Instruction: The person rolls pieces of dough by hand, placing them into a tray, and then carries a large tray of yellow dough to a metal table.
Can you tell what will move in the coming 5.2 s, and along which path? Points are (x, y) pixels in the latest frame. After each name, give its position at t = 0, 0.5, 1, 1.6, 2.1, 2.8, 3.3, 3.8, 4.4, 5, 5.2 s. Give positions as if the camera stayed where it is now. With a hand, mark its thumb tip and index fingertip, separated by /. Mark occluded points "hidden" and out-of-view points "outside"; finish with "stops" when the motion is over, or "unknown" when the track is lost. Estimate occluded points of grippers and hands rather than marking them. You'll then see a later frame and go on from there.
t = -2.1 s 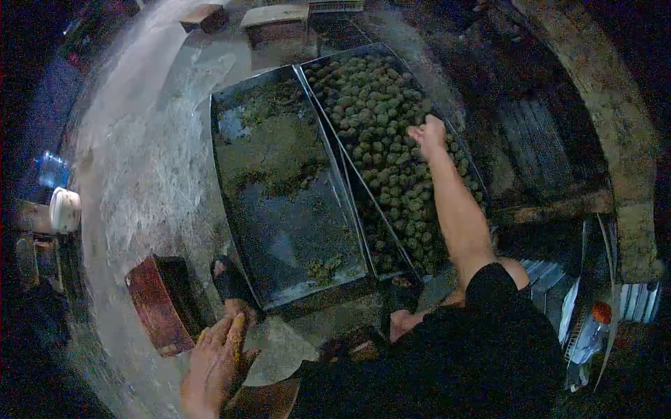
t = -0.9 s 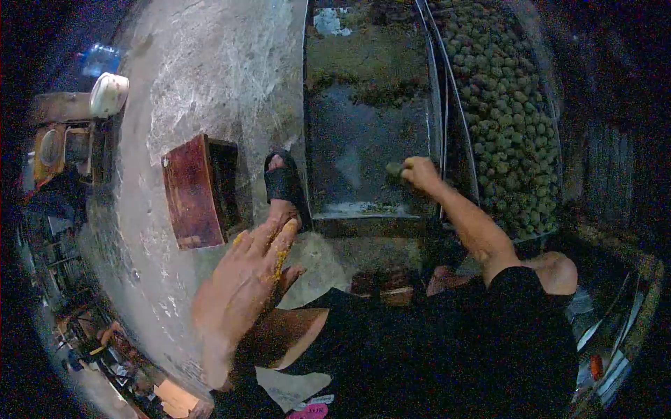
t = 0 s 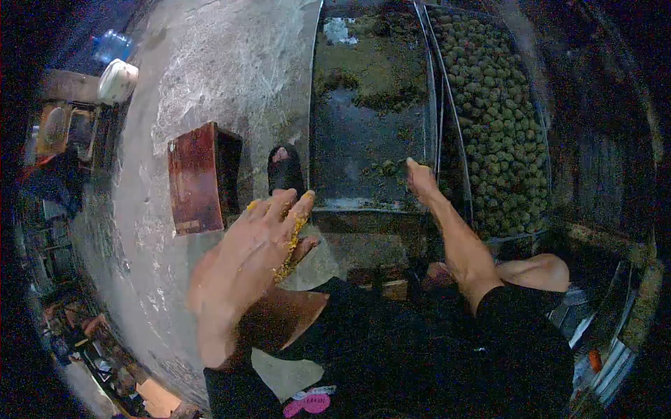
small greenish dough ball: (411, 180) (411, 188) (411, 181) (408, 171) (415, 192) (426, 212) (462, 204) (454, 205) (476, 206) hidden hidden
left hand: (306, 239)/(308, 194) (302, 242)/(302, 198) (300, 235)/(298, 199) (303, 240)/(304, 192) (296, 244)/(290, 204) (286, 234)/(278, 199) (295, 212)/(285, 172) (296, 216)/(289, 177) (289, 209)/(291, 187) (284, 201)/(282, 172) (288, 206)/(286, 176)
right hand: (407, 164)/(405, 174) (422, 162)/(415, 172) (411, 183)/(413, 174) (403, 169)/(408, 169) (410, 179)/(418, 179) (421, 164)/(420, 179) (454, 149)/(444, 153) (441, 153)/(434, 157) (467, 162)/(454, 168) (443, 134)/(445, 127) (389, 167)/(392, 154)

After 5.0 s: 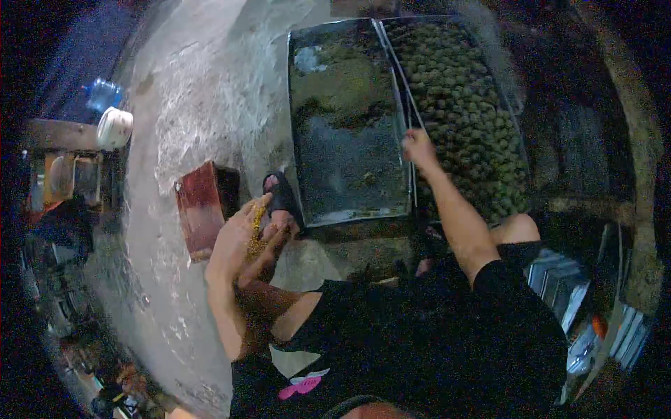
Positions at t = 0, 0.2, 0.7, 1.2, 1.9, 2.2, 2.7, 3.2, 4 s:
small greenish dough ball: hidden (366, 179) (359, 181) (379, 165) (402, 182) (414, 181) (409, 184) (427, 187) hidden
left hand: (270, 221)/(267, 201) (274, 225)/(271, 203) (272, 215)/(267, 190) (266, 216)/(261, 191) (286, 217)/(282, 189) (295, 221)/(290, 197) (293, 227)/(287, 199) (286, 233)/(277, 201) (272, 226)/(260, 191)
right hand: (408, 142)/(410, 135) (368, 179)/(369, 167) (360, 182)/(360, 179) (376, 161)/(378, 159) (406, 164)/(400, 167) (417, 157)/(414, 176) (415, 153)/(409, 170) (430, 159)/(428, 173) (365, 124)/(366, 122)

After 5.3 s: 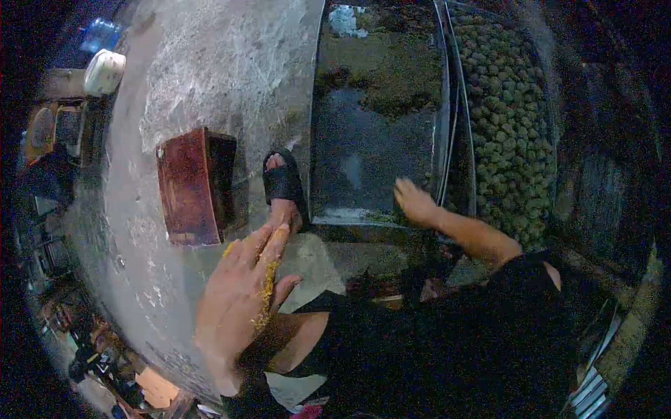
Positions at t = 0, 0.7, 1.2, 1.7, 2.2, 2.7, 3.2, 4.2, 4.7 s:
small greenish dough ball: (401, 201) (357, 210) (413, 216) (407, 203) (414, 203) (420, 204) (425, 214) (422, 200) (441, 217)
left hand: (293, 277)/(282, 227) (295, 274)/(287, 227) (294, 272)/(283, 225) (298, 274)/(287, 231) (301, 254)/(286, 234) (288, 261)/(277, 243) (280, 393)/(256, 345) (287, 249)/(276, 206) (312, 263)/(301, 217)
right hand: (407, 201)/(401, 191) (366, 216)/(361, 215) (417, 221)/(416, 219) (401, 199)/(409, 198) (399, 203)/(411, 202) (405, 200)/(413, 201) (428, 193)/(423, 200) (436, 173)/(427, 189) (448, 188)/(439, 201)

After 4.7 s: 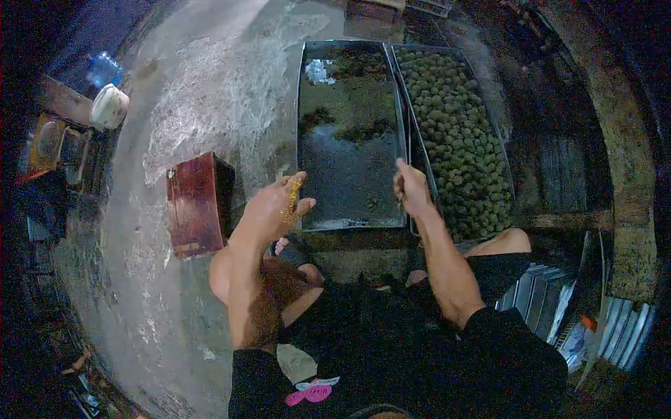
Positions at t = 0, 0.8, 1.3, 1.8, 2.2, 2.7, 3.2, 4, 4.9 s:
left hand: (310, 201)/(301, 174) (312, 186)/(305, 167) (469, 183)/(457, 148) unknown
right hand: (401, 161)/(397, 174) (491, 120)/(485, 126) (378, 199)/(373, 191) unknown

